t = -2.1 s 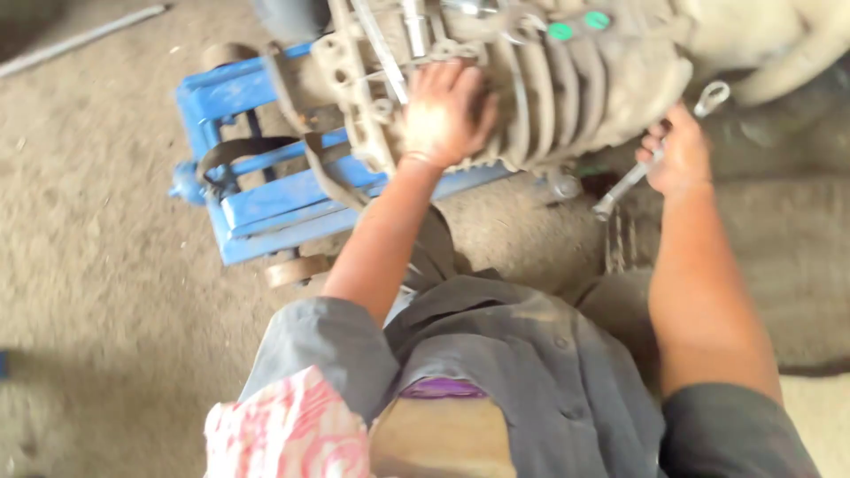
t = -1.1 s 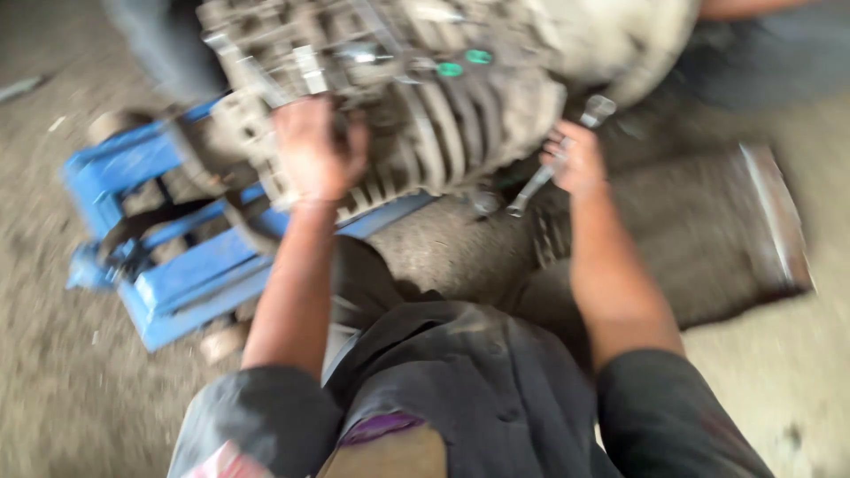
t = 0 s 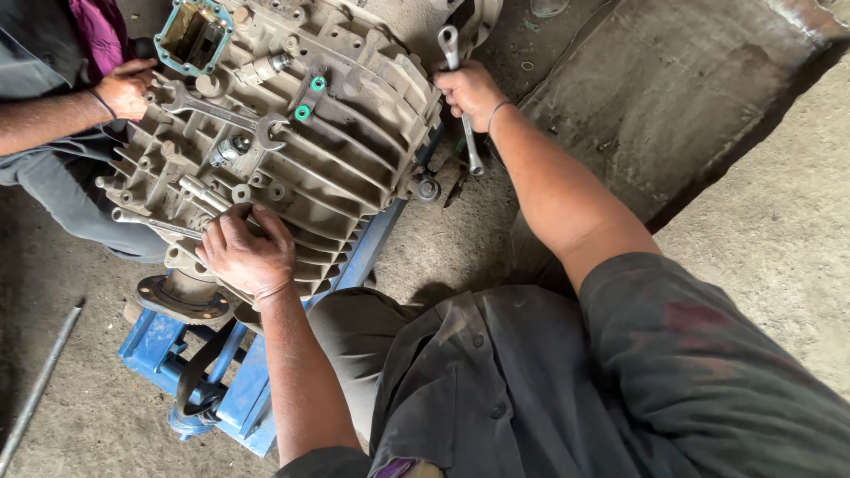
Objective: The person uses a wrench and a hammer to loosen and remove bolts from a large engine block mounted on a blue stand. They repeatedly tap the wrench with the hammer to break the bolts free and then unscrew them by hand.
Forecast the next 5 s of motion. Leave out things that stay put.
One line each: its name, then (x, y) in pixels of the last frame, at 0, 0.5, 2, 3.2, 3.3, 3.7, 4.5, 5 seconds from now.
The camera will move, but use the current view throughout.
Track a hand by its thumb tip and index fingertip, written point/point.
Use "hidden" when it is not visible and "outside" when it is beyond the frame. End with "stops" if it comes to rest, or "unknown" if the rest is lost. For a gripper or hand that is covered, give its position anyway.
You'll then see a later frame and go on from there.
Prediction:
silver double-ended ring wrench: (462, 102) (467, 107) (464, 109) (465, 104) (469, 98) (480, 95) (471, 103) (470, 106)
right hand: (435, 82)/(442, 82) (436, 71)/(448, 84) (436, 78)/(437, 83) (435, 86)/(441, 84) (434, 84)/(441, 87) (446, 65)/(449, 70) (437, 85)/(443, 85) (439, 80)/(440, 77)

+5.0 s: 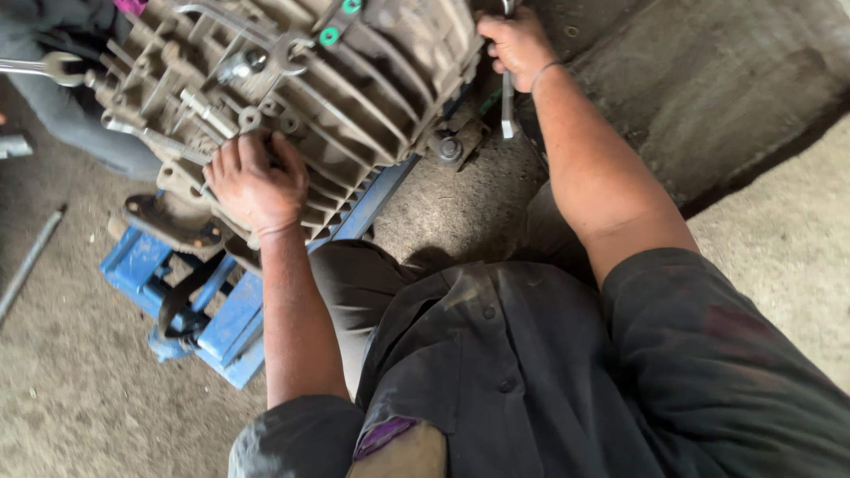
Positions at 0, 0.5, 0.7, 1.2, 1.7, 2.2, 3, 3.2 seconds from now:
silver double-ended ring wrench: (509, 60) (530, 35) (531, 38) (606, 37) (526, 45) (512, 36) (510, 44) (506, 42)
right hand: (480, 24)/(482, 21) outside outside (595, 50)/(601, 58) outside/(493, 5) outside outside outside

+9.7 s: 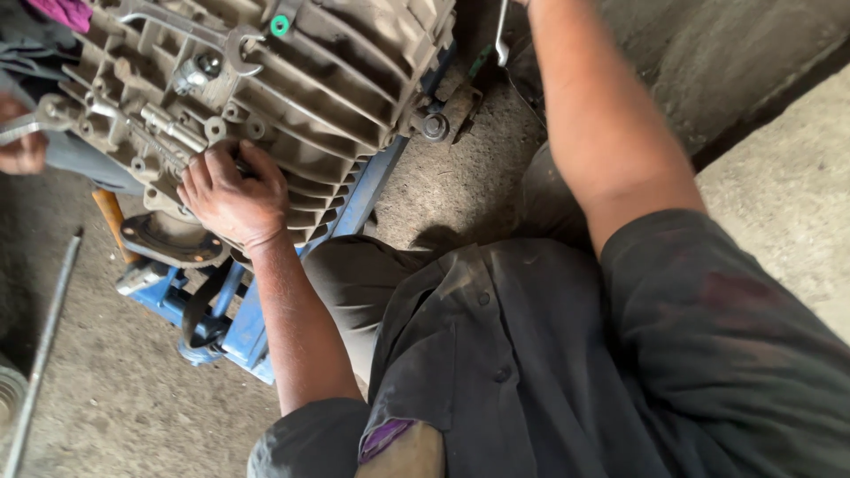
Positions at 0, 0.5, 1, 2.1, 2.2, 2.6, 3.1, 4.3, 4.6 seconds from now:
silver double-ended ring wrench: hidden hidden (586, 77) (545, 55) (543, 52) (629, 72) (497, 53) (511, 39) (513, 29)
left hand: (241, 147)/(235, 147) (230, 153)/(229, 155) (359, 74)/(354, 71) (363, 83)/(356, 86) (358, 81)/(354, 91) (352, 78)/(341, 88) (370, 64)/(361, 64) (398, 43)/(386, 36) (399, 42)/(387, 38)

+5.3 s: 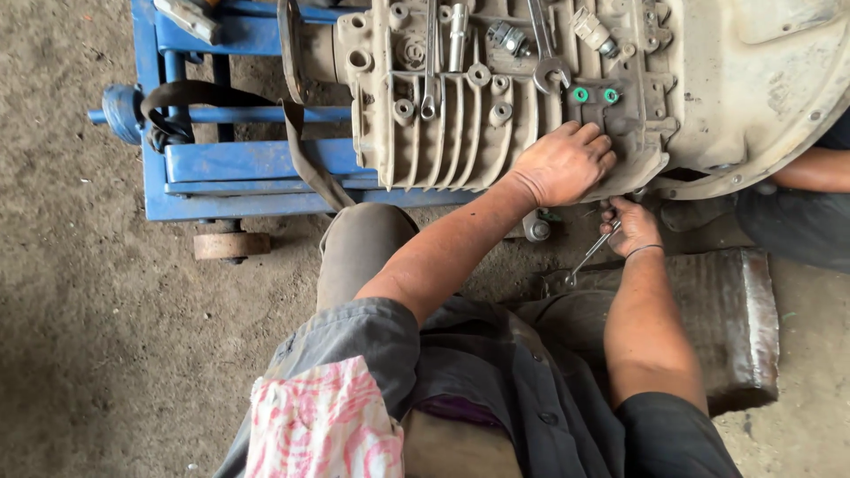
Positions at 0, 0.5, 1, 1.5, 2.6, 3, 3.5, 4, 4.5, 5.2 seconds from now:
silver double-ended ring wrench: (604, 236) (610, 233) (594, 251) (599, 231) (588, 242) (591, 240) (595, 233) (589, 241) stops
right hand: (608, 190)/(609, 192) (611, 189)/(611, 190) (611, 189)/(605, 191) (594, 180)/(588, 185) (605, 193)/(599, 196) (597, 192)/(595, 197) (602, 191)/(600, 193) stops

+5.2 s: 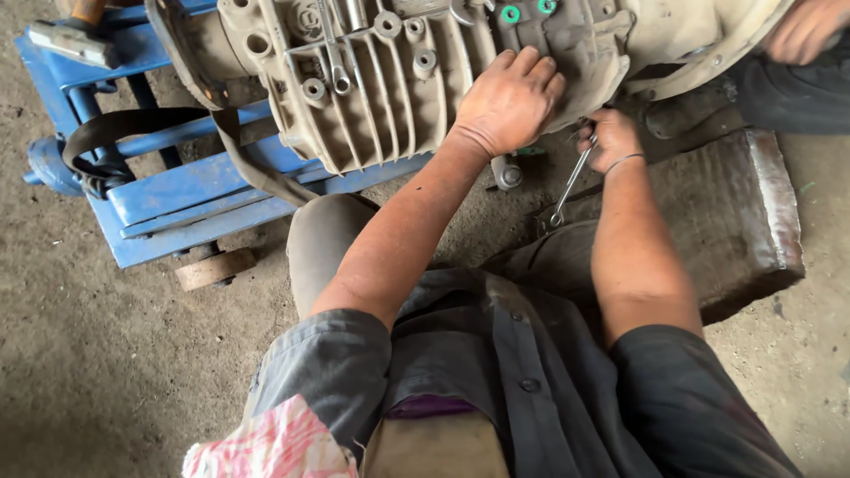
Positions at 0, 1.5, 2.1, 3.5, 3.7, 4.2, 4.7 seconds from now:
silver double-ended ring wrench: (584, 159) (581, 155) (575, 150) (569, 162) (567, 156) (585, 62) (697, 122)
left hand: (547, 100)/(545, 86) (549, 102)/(547, 83) outside outside outside outside outside
right hand: (585, 105)/(585, 107) (584, 105)/(582, 106) (581, 105)/(578, 105) (571, 108)/(568, 113) (570, 107)/(568, 109) outside/(550, 10) (661, 110)/(698, 95)

